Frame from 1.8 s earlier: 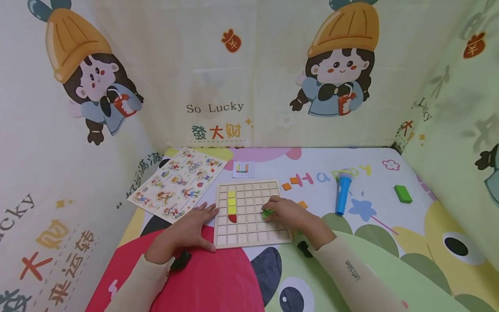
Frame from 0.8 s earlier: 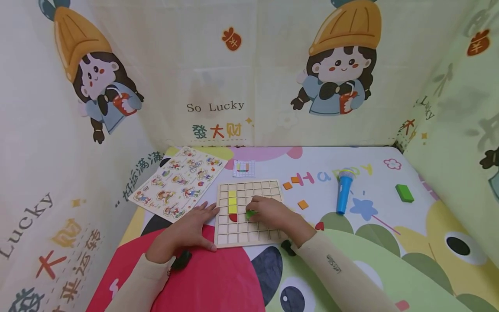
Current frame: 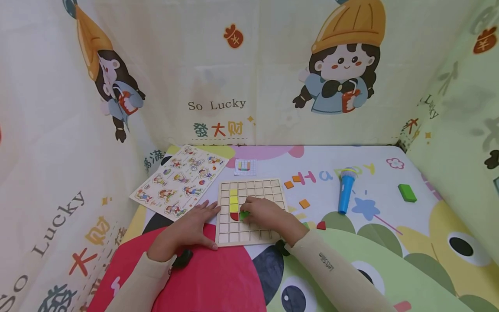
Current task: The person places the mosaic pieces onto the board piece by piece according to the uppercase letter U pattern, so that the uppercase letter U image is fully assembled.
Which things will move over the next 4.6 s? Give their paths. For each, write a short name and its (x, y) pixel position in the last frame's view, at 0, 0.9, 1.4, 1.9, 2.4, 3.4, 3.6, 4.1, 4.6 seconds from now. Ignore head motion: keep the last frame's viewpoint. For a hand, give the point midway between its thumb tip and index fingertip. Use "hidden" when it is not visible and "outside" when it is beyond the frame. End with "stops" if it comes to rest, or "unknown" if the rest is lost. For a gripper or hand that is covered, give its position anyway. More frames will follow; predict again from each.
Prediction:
right hand: (241, 220) (240, 221) (240, 221) (249, 218) (262, 218) (292, 222) (296, 224) (304, 231) (305, 233)

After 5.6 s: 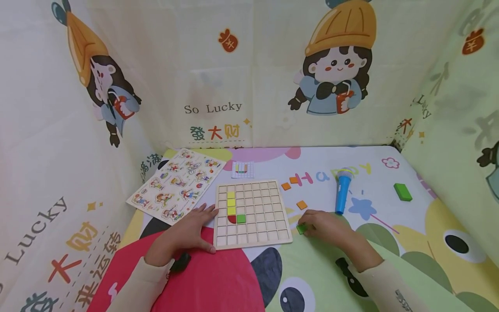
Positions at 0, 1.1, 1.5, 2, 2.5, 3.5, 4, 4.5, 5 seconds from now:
green square tile: (302, 229) (289, 220) (281, 218) (274, 217) (265, 217) (252, 216) stops
right hand: (302, 234) (288, 226) (278, 224) (271, 224) (263, 223) (249, 221) stops

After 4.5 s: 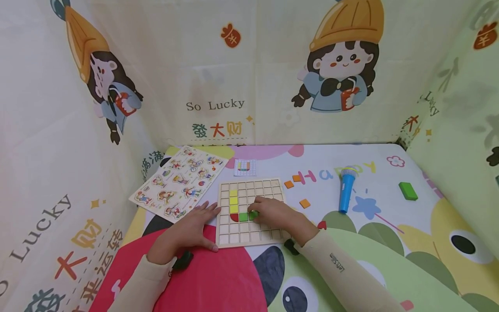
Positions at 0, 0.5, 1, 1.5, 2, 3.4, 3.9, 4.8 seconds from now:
right hand: (250, 221) (250, 222) (254, 221) (272, 222) (287, 224) (320, 228) stops

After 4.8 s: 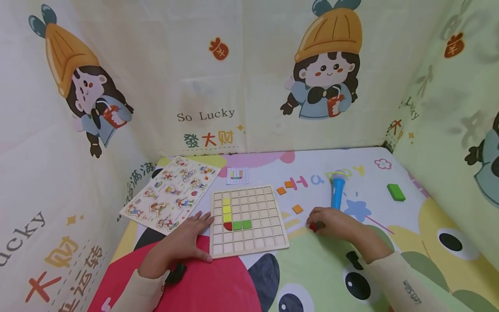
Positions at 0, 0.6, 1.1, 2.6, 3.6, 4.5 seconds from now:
red quarter-circle tile: (313, 227) (309, 223) (303, 222) (275, 217) (256, 220) (255, 222)
right hand: (312, 233) (306, 230) (300, 229) (273, 224) (253, 228) (253, 226)

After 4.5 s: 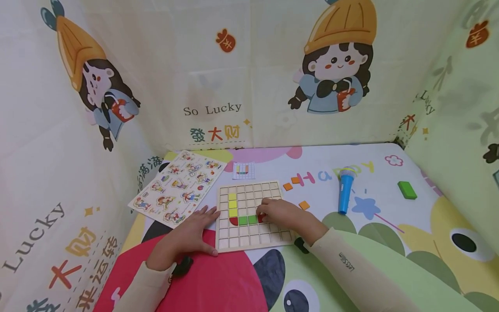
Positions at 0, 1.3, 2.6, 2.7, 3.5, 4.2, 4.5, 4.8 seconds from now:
orange square tile: (304, 205) hidden (302, 204) (302, 204) (285, 204) (270, 205) (266, 206) (263, 207)
right hand: (258, 222) (300, 210) (302, 207) (301, 207) (283, 208) (268, 209) (264, 210) (260, 212)

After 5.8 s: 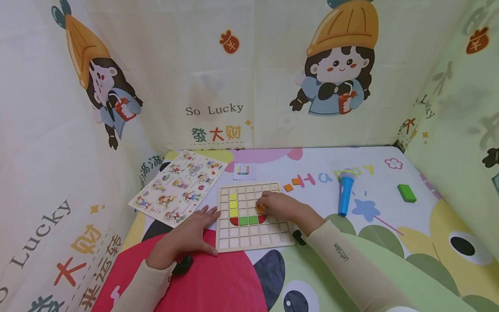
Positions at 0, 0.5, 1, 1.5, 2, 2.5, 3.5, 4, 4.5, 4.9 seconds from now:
orange square tile: (288, 187) (288, 187) (288, 187) (288, 187) (288, 187) (288, 187) (289, 189) (284, 192) (275, 193) (269, 196)
right hand: (258, 213) (258, 214) (261, 212) (276, 203) (282, 194) (286, 192) (288, 192) (283, 195) (273, 198) (265, 200)

